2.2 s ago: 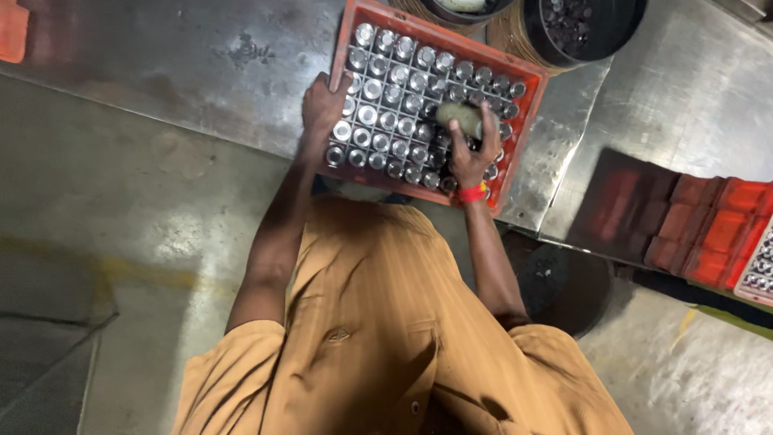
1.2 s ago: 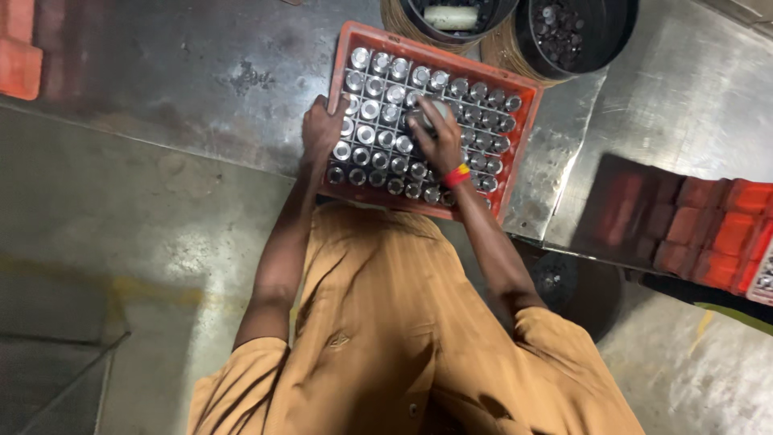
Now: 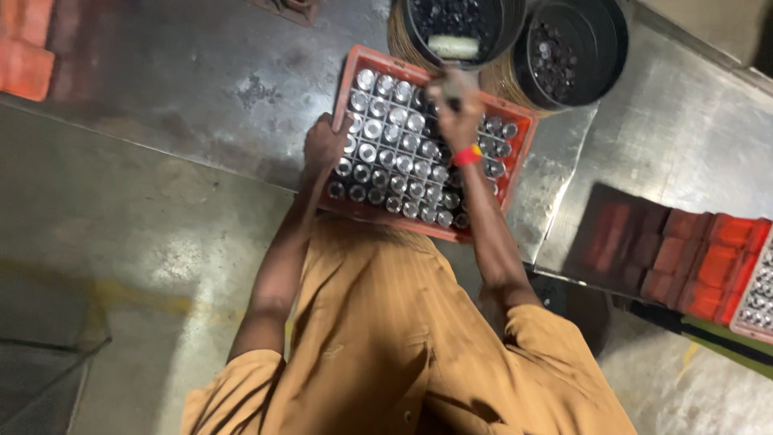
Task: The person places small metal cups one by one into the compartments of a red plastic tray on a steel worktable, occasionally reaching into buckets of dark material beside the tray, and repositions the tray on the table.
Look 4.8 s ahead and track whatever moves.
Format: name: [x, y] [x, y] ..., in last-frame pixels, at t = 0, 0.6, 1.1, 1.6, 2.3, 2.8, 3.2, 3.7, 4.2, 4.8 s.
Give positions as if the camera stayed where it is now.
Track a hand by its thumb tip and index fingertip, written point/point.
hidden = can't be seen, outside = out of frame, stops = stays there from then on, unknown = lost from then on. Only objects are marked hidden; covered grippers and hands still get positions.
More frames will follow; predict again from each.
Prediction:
pale cylindrical tapping tool: [452, 87] [463, 96] [423, 82] [390, 91] [404, 72] [389, 122] [421, 123] [385, 152] [370, 176] [370, 193]
right hand: [432, 86]/[444, 66] [450, 97]/[476, 74] [402, 81]/[412, 58] [374, 98]/[381, 76] [384, 74]/[401, 45] [368, 127]/[377, 103] [413, 125]/[437, 105] [366, 157]/[373, 140] [356, 187]/[360, 167] [356, 205]/[360, 191]

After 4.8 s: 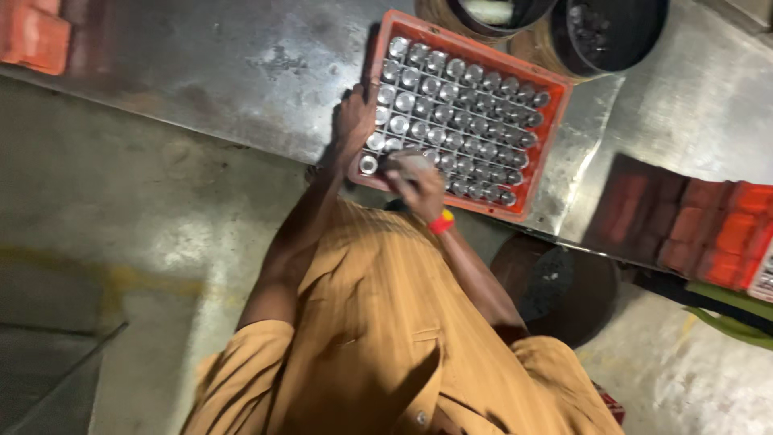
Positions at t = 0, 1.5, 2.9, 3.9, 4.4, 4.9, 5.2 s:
red plastic tray of metal cups: [459, 118] [454, 116] [457, 116] [467, 122] [465, 123] [465, 130] [472, 128]
pale cylindrical tapping tool: [408, 164] [413, 133] [415, 39] [438, 65] [488, 163] [604, 81] [583, 37]
left hand: [376, 75]/[363, 86] [371, 73]/[367, 83] [367, 77]/[365, 89] [369, 76]/[370, 88] [377, 79]/[381, 90] [393, 80]/[364, 85] [399, 74]/[374, 86]
right hand: [394, 178]/[399, 163] [406, 143]/[423, 124] [394, 36]/outside [436, 57]/[466, 28] [494, 156]/[516, 145] [647, 71]/[692, 64] [607, 45]/[592, 14]

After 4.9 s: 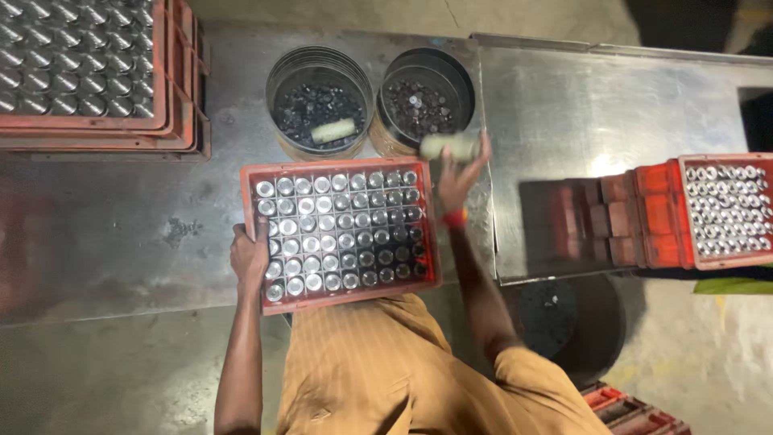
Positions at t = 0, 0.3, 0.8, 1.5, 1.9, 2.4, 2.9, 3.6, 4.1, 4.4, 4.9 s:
red plastic tray of metal cups: [342, 233] [342, 228] [342, 230] [339, 230] [343, 249] [421, 249] [521, 225] [568, 221] [564, 209] stops
pale cylindrical tapping tool: [448, 147] [424, 118] stops
left hand: [262, 218]/[246, 227] [261, 214]/[252, 226] [261, 214]/[251, 227] [269, 213]/[270, 219] [292, 224]/[287, 235] [380, 238]/[376, 250] [513, 214]/[484, 209] [565, 213]/[532, 208] [414, 254]/[418, 254] [307, 303]/[310, 297] [202, 284]/[208, 282]
right hand: [445, 145]/[480, 127] [424, 128]/[400, 112] [482, 151]/[484, 145] [415, 199]/[420, 210] [434, 226]/[438, 233] [513, 208]/[515, 216] [627, 234]/[644, 230] [648, 248]/[643, 267] [475, 231]/[472, 215] [375, 285]/[363, 270] [275, 290]/[266, 276]

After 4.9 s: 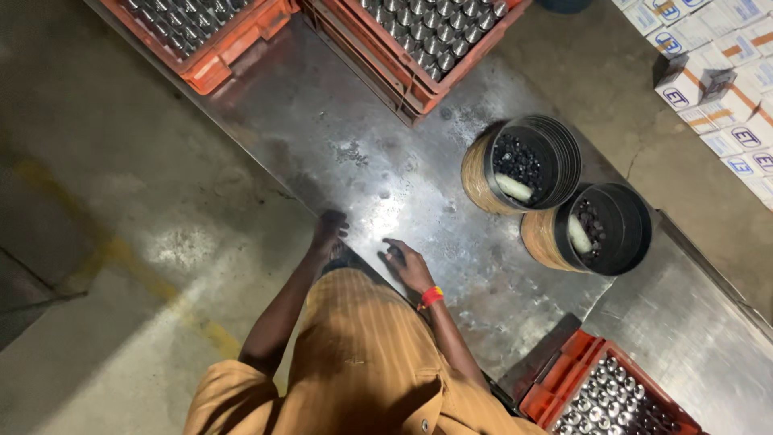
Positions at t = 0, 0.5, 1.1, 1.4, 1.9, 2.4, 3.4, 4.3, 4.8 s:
red plastic tray of metal cylinders: [429, 24] [429, 24] [429, 24] [429, 24] outside [412, 7] [373, 162] [431, 248] [444, 242]
left hand: [349, 205]/[350, 207] [346, 210]/[345, 209] [289, 132]/[285, 140] outside outside unknown
right hand: [385, 255]/[386, 239] [392, 257]/[392, 242] [441, 167]/[438, 158] [482, 71]/[483, 71] outside/[476, 3] [483, 8]/[471, 4] [442, 213]/[436, 204] [514, 285]/[502, 277] [528, 287]/[525, 289]

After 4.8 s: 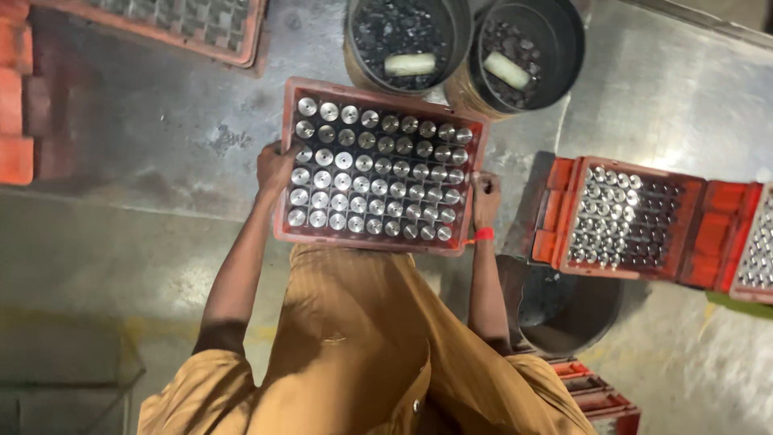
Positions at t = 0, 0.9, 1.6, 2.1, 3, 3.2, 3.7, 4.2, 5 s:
round bucket of brownish caps: [522, 54] [520, 43] [498, 27] [498, 27] [504, 22] [508, 15] [498, 37] stops
round bucket of black caps: [407, 39] [407, 39] [373, 26] [379, 10] [385, 2] [378, 27] stops
left hand: [300, 144]/[294, 147] [300, 142]/[288, 145] [269, 87]/[249, 68] [291, 80]/[266, 59] [384, 89]/[378, 54] [315, 82]/[300, 56] [246, 27]/[226, 1] [247, 2]/outside [383, 86]/[362, 47]
right hand: [477, 167]/[477, 168] [473, 71]/[477, 70] [381, 91]/[399, 55] [377, 84]/[382, 62] [471, 81]/[481, 76] [485, 69]/[492, 48] outside outside outside

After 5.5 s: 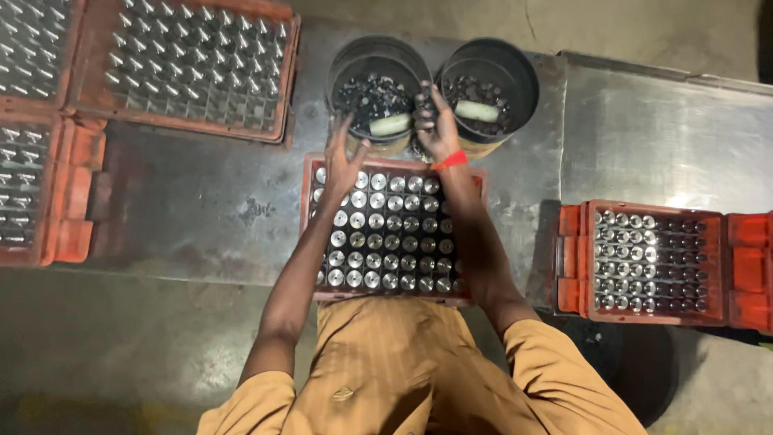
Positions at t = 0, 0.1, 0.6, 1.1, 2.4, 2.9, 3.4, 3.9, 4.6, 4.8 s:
handful of small dark caps: [426, 112] [432, 124] [395, 235] [397, 240] [403, 247] [383, 241] [391, 254] [367, 240] [370, 247] [358, 245]
left hand: [370, 144]/[355, 116] [361, 150]/[353, 135] [392, 225]/[403, 223] [391, 227]/[397, 224] [407, 233]/[412, 228] [380, 225]/[394, 226] [402, 234]/[406, 240] [358, 224]/[372, 224] [370, 226]/[381, 232] [354, 230]/[367, 227]
right hand: [434, 74]/[421, 72] [439, 95]/[426, 94] [375, 238]/[377, 234] [399, 236]/[401, 226] [414, 238]/[414, 228] [450, 191]/[444, 183] [404, 244]/[405, 229] [435, 191]/[431, 180] [407, 214]/[409, 211] [417, 189]/[415, 181]

